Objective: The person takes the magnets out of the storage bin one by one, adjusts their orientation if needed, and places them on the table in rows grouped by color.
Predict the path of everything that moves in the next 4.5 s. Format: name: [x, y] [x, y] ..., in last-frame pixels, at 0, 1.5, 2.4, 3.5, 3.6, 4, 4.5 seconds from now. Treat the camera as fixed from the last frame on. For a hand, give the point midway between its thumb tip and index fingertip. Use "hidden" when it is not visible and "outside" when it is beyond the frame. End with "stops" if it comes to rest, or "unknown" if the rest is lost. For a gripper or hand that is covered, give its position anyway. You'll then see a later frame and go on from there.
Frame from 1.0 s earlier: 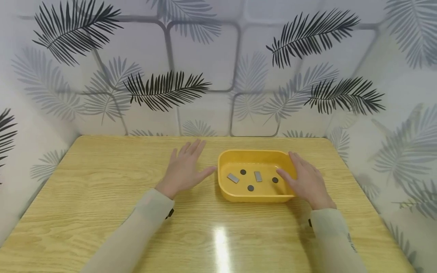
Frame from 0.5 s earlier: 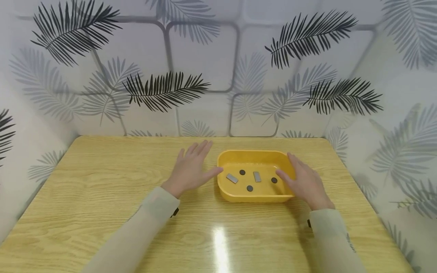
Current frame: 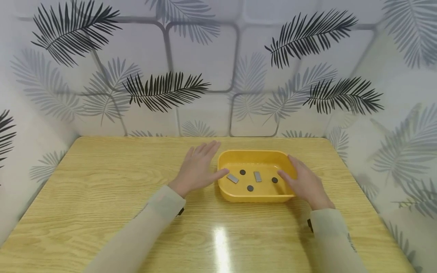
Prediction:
silver rectangular magnet: [233, 178] [233, 178] [233, 178] [237, 181] [237, 181] [240, 184] [241, 184]
left hand: [225, 154] [239, 171] [238, 175] [240, 177] [241, 178] [240, 183] [238, 182]

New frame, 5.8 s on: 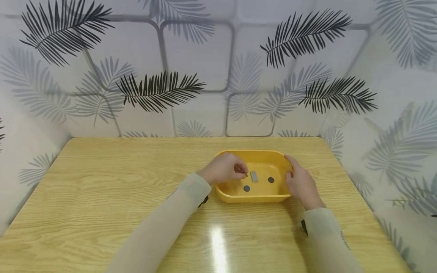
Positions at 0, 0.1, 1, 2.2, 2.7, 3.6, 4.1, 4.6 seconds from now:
silver rectangular magnet: [242, 171] [242, 171] [225, 159] [193, 167] [194, 179] [195, 178] stops
left hand: [245, 174] [245, 173] [230, 160] [201, 162] [196, 169] [199, 175] stops

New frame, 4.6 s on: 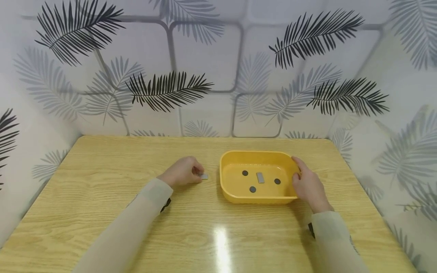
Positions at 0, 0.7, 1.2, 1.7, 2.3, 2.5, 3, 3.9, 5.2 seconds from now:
left hand: [205, 173] [219, 160] [237, 161] [251, 167] [259, 169] [260, 169] [262, 171] [256, 175] [265, 182]

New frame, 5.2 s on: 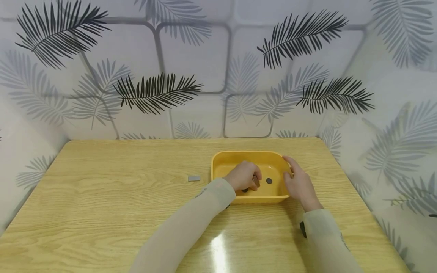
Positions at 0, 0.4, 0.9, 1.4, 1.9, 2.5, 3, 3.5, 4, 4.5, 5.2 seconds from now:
silver rectangular magnet: [255, 180] [257, 182] [258, 175] [259, 168] [254, 164] [228, 159] [209, 160] [188, 165] [170, 172] [163, 179] [163, 180]
left hand: [257, 181] [258, 182] [259, 175] [260, 168] [255, 164] [231, 160] [213, 160] [195, 164] [178, 171] [172, 176] [172, 177]

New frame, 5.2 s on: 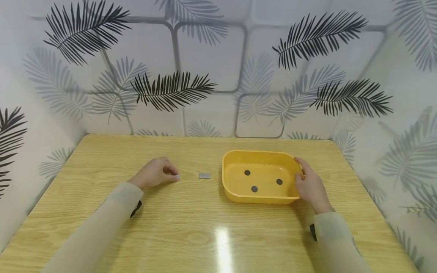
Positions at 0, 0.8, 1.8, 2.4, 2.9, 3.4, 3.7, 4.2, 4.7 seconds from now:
left hand: [183, 174] [185, 171] [234, 164] [250, 171] [256, 177] [257, 183] stops

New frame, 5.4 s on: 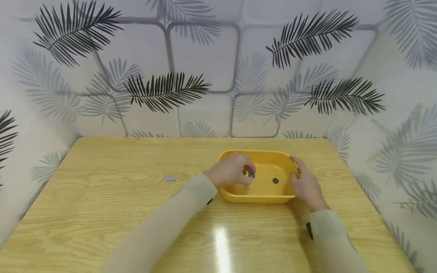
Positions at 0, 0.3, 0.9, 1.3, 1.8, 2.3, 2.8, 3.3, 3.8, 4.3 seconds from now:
black round magnet: [252, 175] [244, 170] [218, 167] [202, 176] [199, 192] [201, 195] [203, 197] [203, 197] [203, 197] hidden
left hand: [251, 174] [244, 170] [220, 167] [205, 175] [202, 190] [205, 192] [207, 191] [215, 174] [233, 169] [243, 170]

